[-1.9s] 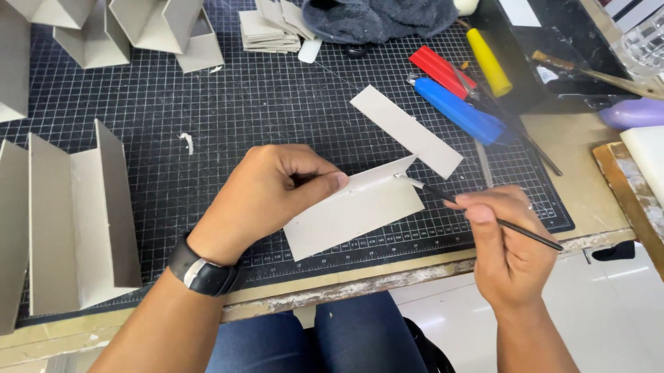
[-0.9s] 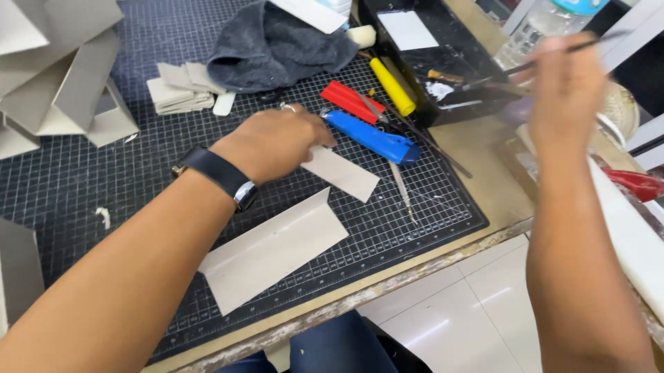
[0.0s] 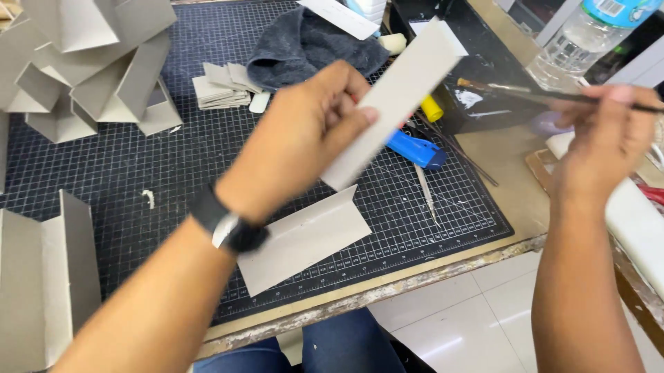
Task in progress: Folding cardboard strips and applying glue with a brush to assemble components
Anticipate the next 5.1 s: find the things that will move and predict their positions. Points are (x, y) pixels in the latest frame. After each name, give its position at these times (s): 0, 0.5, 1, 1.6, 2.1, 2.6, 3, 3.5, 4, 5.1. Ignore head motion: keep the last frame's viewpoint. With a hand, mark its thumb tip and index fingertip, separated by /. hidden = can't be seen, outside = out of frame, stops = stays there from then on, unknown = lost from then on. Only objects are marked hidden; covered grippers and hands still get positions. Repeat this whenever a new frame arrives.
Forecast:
thin black glue brush: (571, 97) (530, 283) (511, 292) (516, 282) (547, 251) (589, 131) (522, 82) (568, 104) (545, 228) (540, 231)
flat grey cardboard strip: (394, 104) (401, 186) (397, 198) (404, 213) (412, 233) (406, 248) (399, 252) (400, 251) (398, 251) (391, 251)
left hand: (370, 119)/(367, 112) (373, 185)/(383, 183) (372, 197)/(383, 193) (382, 209)/(393, 210) (396, 223)/(409, 230) (388, 238)/(406, 244) (383, 242)/(401, 245) (385, 243)/(402, 238) (385, 244)/(403, 226) (379, 247)/(397, 228)
right hand: (621, 90)/(597, 95) (588, 287)/(546, 280) (560, 297)/(523, 290) (565, 287)/(526, 282) (595, 256)/(556, 253) (626, 119)/(585, 123) (528, 66)/(514, 79) (584, 90)/(559, 97) (587, 232)/(555, 228) (589, 239)/(555, 230)

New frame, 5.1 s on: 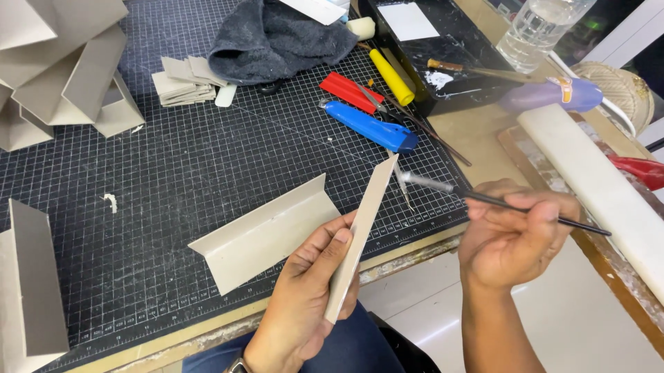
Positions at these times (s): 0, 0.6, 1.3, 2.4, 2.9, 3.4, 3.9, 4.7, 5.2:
thin black glue brush: (504, 205) (478, 235) (462, 273) (458, 299) (469, 270) (472, 256) (475, 221) (489, 192) (499, 173)
flat grey cardboard strip: (361, 236) (354, 232) (352, 227) (351, 225) (351, 229) (352, 233) (351, 233) (354, 238) (355, 238)
right hand: (549, 208)/(519, 203) (519, 241)/(494, 236) (500, 274)/(471, 266) (495, 310)/(465, 291) (508, 278)/(484, 263) (509, 261)/(479, 259) (507, 224)/(485, 220) (519, 191)/(497, 191) (527, 172)/(508, 170)

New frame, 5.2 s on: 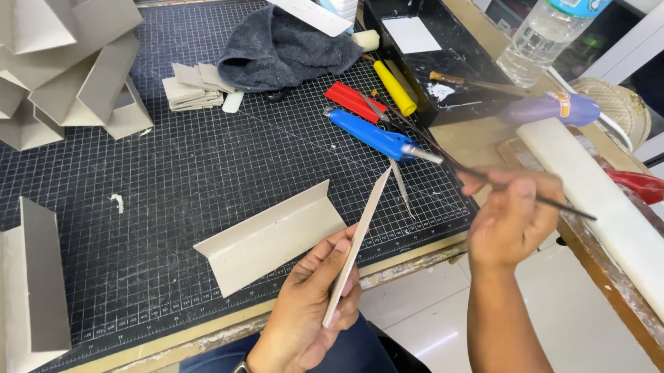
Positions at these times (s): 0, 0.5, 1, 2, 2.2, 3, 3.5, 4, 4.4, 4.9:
thin black glue brush: (498, 184) (494, 111) (482, 111) (457, 113) stops
flat grey cardboard strip: (357, 245) (335, 242) (321, 237) (316, 154) (303, 212) (271, 249) stops
L-shaped folded grey cardboard piece: (271, 238) (271, 238) (271, 238) (259, 236) (249, 246) (248, 230) stops
left hand: (344, 243)/(365, 225) (307, 248)/(320, 211) (298, 259)/(314, 239) (215, 278)/(208, 273) (159, 283)/(168, 270) (196, 277)/(197, 272) (200, 281)/(201, 277) stops
right hand: (526, 184)/(507, 181) (473, 107)/(470, 95) (357, 255)/(335, 253) (362, 211)/(358, 205) (371, 208)/(369, 201) (339, 222)/(337, 216) (342, 223)/(338, 219) stops

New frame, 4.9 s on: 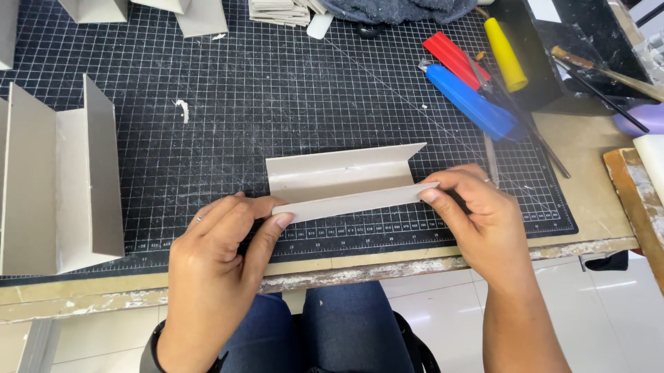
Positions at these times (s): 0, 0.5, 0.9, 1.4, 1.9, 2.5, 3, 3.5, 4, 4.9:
flat grey cardboard strip: (355, 203) (355, 203) (355, 203) (358, 203) (359, 203) (366, 202) (369, 201) stops
left hand: (283, 217)/(281, 213) (283, 216)/(280, 214) (283, 216)/(280, 214) (282, 216)/(281, 215) (284, 214)/(283, 213) (286, 214)/(288, 207) (286, 212)/(290, 206) (286, 211)/(289, 205) (286, 211)/(290, 203) (350, 202)/(363, 175)

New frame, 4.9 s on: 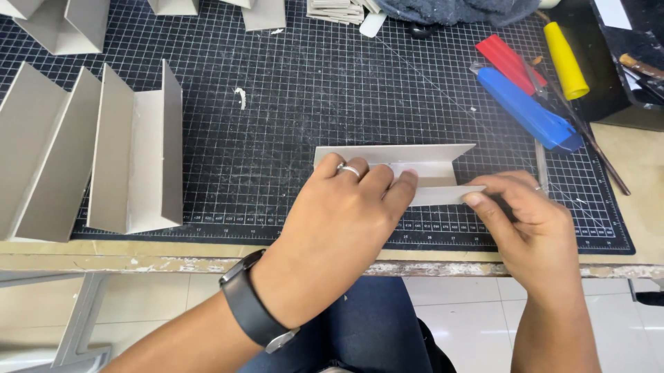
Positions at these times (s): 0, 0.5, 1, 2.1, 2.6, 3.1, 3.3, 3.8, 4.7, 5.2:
flat grey cardboard strip: (409, 197) (413, 197) (409, 196) (392, 196) stops
left hand: (389, 197)/(404, 171) (391, 197)/(413, 167) (384, 198)/(417, 160) (438, 194)/(470, 152) (432, 194)/(465, 154) (426, 195)/(460, 156) (422, 193)/(459, 155) (427, 194)/(458, 153) (433, 190)/(459, 152) (440, 196)/(465, 156)
right hand: (471, 199)/(471, 187) (471, 199)/(470, 189) (470, 198)/(468, 189) (468, 200)/(465, 192) (476, 199)/(480, 194) (485, 204)/(472, 200) (485, 206)/(465, 200) (488, 205)/(463, 199) (462, 203)/(471, 182) (467, 201)/(469, 190)

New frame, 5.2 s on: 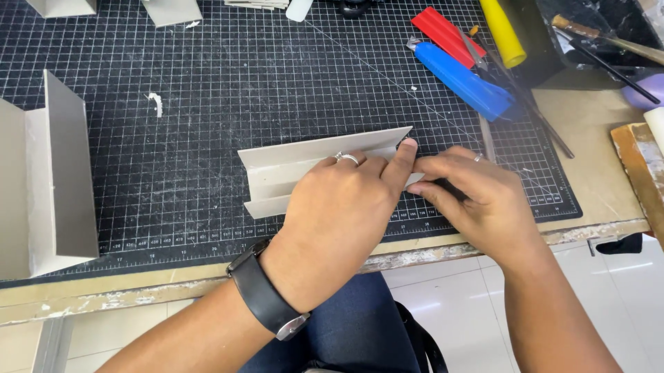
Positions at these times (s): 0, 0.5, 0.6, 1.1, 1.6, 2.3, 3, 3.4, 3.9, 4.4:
left hand: (386, 186)/(405, 141) (383, 181)/(412, 133) (386, 181)/(413, 134) (353, 187)/(407, 138) (335, 191)/(394, 135) (302, 188)/(361, 135) (266, 205)/(325, 140) (277, 203)/(324, 154) (272, 205)/(324, 152) (237, 210)/(281, 172)
right hand: (413, 188)/(414, 176) (417, 188)/(424, 167) (420, 184)/(423, 165) (417, 186)/(419, 180) (416, 187)/(420, 180) (415, 184)/(416, 173) (417, 184)/(419, 169) stops

